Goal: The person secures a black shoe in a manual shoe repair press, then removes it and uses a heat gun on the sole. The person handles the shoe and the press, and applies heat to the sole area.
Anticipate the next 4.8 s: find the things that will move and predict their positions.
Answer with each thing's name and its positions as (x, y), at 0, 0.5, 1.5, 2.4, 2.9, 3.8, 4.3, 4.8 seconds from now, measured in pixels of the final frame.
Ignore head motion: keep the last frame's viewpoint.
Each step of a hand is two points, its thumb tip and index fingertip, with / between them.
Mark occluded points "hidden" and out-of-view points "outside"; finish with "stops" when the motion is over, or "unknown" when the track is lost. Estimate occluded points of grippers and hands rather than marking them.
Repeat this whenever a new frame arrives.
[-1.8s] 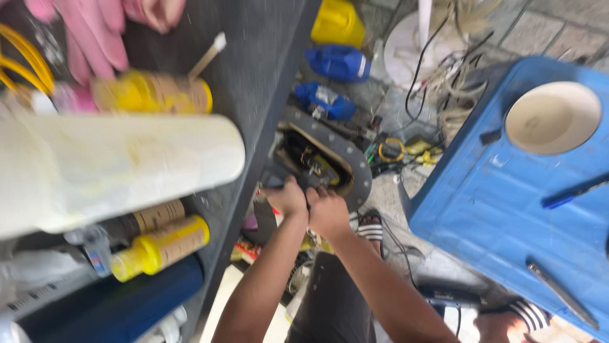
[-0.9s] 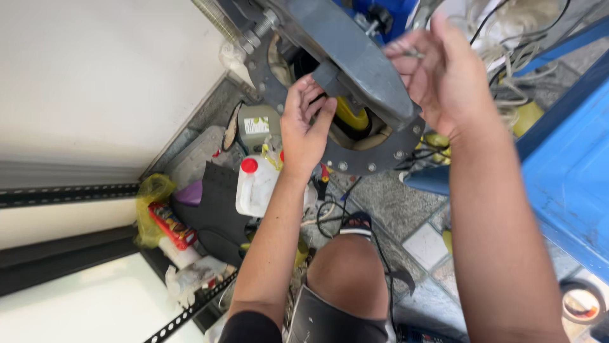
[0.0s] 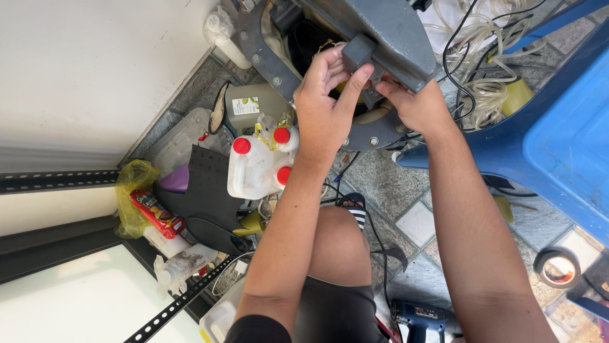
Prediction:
left hand: (368, 66)/(351, 46) (366, 64)/(354, 46) (367, 63)/(352, 48) (366, 65)/(351, 45) (372, 88)/(363, 68) (359, 77)/(332, 31) (318, 60)/(308, 31) (385, 80)/(380, 67)
right hand: (379, 87)/(383, 70) (377, 84)/(386, 56) (360, 85)/(378, 68) (380, 78)/(387, 58) (370, 87)/(383, 64) (370, 85)/(378, 65) (361, 78)/(374, 66) (379, 96)/(386, 67)

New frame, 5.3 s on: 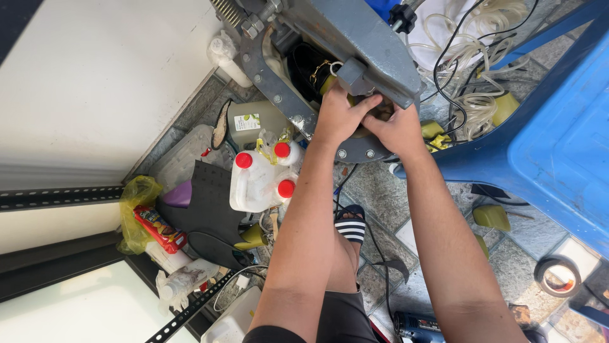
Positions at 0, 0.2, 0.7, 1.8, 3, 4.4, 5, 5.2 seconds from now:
black shoe with gold buckle and yellow last: (318, 72) (319, 71) (317, 70) (316, 69) (308, 71) (293, 67) stops
gray sliding clamp post of the press: (353, 75) (353, 73) (355, 73) (354, 75) (353, 77) (338, 87) (334, 77) (334, 73)
left hand: (379, 96)/(364, 76) (379, 99)/(375, 89) (376, 98)/(372, 88) (385, 102)/(370, 88) (378, 93)/(358, 75) (346, 99)/(326, 82) (342, 88)/(325, 73) (341, 86)/(321, 68)
right hand: (362, 115)/(370, 89) (356, 111)/(376, 84) (370, 119)/(368, 95) (386, 108)/(384, 83) (358, 119)/(362, 88) (354, 87)/(374, 62) (346, 83)/(377, 58) (396, 24)/(398, 29)

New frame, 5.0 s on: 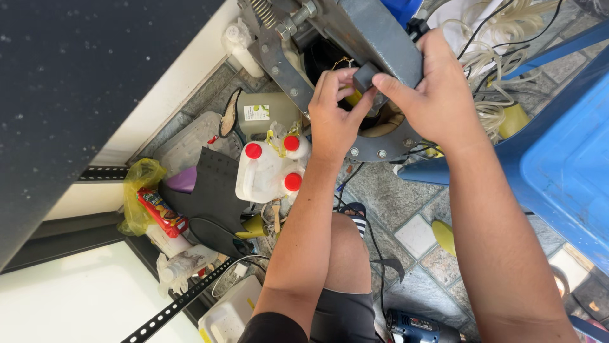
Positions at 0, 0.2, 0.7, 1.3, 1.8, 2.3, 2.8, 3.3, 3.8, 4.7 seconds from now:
black shoe with gold buckle and yellow last: (335, 63) (335, 63) (335, 63) (335, 60) (335, 70) (333, 67) (335, 67) (342, 73) (359, 85) (348, 86)
gray sliding clamp post of the press: (366, 77) (366, 73) (354, 63) stops
black star knob: (418, 29) (418, 29) (404, 18) stops
left hand: (373, 89)/(358, 72) (372, 86)/(354, 67) (361, 68)/(343, 54) (377, 110)/(361, 70) (352, 119)/(360, 73) (372, 118)/(359, 69) (374, 107)/(353, 88) (371, 105)/(359, 60) (358, 109)/(360, 73) (416, 284)/(415, 274)
right hand: (380, 84)/(413, 63) (435, 31)/(432, 36) (400, 32)/(392, 36) (376, 95)/(379, 79) (357, 126)/(377, 77) (372, 112)/(371, 95) (381, 96)/(378, 93) (377, 88)/(380, 76) (432, 159)/(440, 152) (380, 112)/(377, 108)

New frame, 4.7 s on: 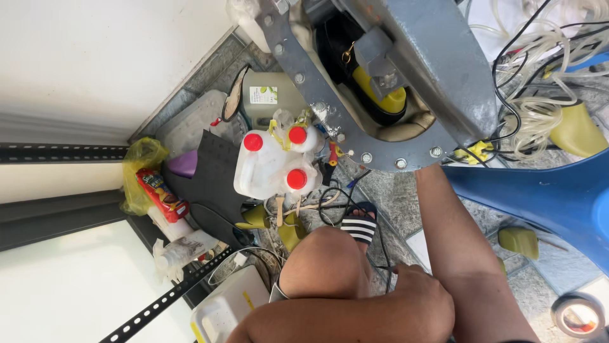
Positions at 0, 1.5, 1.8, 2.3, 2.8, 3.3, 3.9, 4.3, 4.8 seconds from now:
left hand: (429, 324)/(429, 308) (437, 336)/(436, 318) (472, 337)/(466, 315) (471, 321)/(468, 285) (457, 277)/(457, 251) (532, 297)/(510, 275) (498, 150)/(330, 10) (505, 139)/(345, 7) (510, 140)/(344, 1)
right hand: (404, 101)/(400, 94) (438, 263)/(431, 255) (443, 285)/(437, 280) (427, 283)/(439, 268) (427, 280)/(427, 255) (465, 238)/(461, 228) outside outside outside

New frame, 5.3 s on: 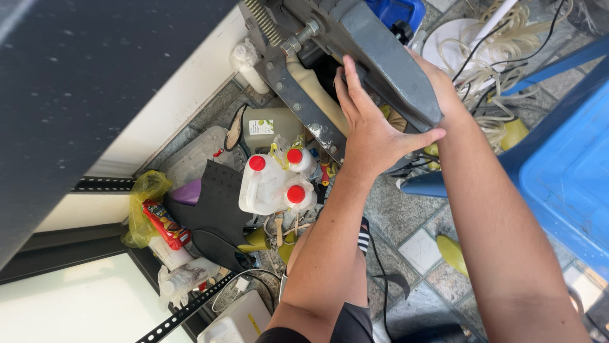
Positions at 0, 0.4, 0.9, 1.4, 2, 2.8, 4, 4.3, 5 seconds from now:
black shoe with gold buckle and yellow last: (326, 72) (326, 72) (326, 72) (326, 72) (326, 72) (326, 72) (355, 93) (352, 91) (349, 91)
gray sliding clamp post of the press: (361, 81) (361, 81) (361, 81) (352, 75) (354, 79) (398, 128) (402, 124) (401, 124) (389, 114)
black star knob: (402, 31) (402, 31) (402, 31) (402, 31) (402, 31) (402, 31) (402, 31) (402, 31) (437, 62)
left hand: (444, 136)/(342, 59) (438, 332)/(413, 219) outside/(441, 274) (407, 109)/(341, 61) (433, 137)/(335, 68) (346, 111)/(333, 81) (363, 120)/(368, 100) (368, 116)/(367, 100) (369, 128)/(370, 100)
right hand: (407, 59)/(398, 52) (478, 143)/(458, 138) (500, 143)/(472, 129) (430, 65)/(409, 66) (393, 54)/(378, 61) (432, 147)/(427, 151) (422, 136)/(416, 102) (443, 81)/(428, 85) (426, 94)/(415, 91)

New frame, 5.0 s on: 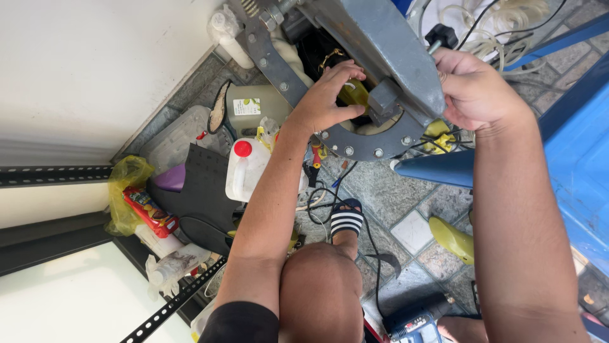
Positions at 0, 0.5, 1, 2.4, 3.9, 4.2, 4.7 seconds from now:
black shoe with gold buckle and yellow last: (337, 72) (334, 60) (334, 63) (361, 98) (359, 92) (353, 99) (356, 95)
gray sliding clamp post of the press: (383, 98) (379, 90) (376, 82) (342, 57) (324, 50) (326, 63) (335, 61)
black star knob: (442, 37) (442, 29) (434, 25) hidden hidden hidden hidden
left hand: (361, 113)/(361, 81) (387, 123)/(371, 75) (381, 121)/(361, 69) (362, 66)/(330, 50) (336, 72)/(346, 62) (336, 75)/(346, 54) (332, 82)/(335, 78)
right hand: (426, 75)/(414, 71) (425, 64)/(411, 58) (418, 58)/(409, 57) (385, 25)/(372, 15) (397, 129)/(392, 126) (396, 123)/(386, 121) (398, 123)/(387, 120)

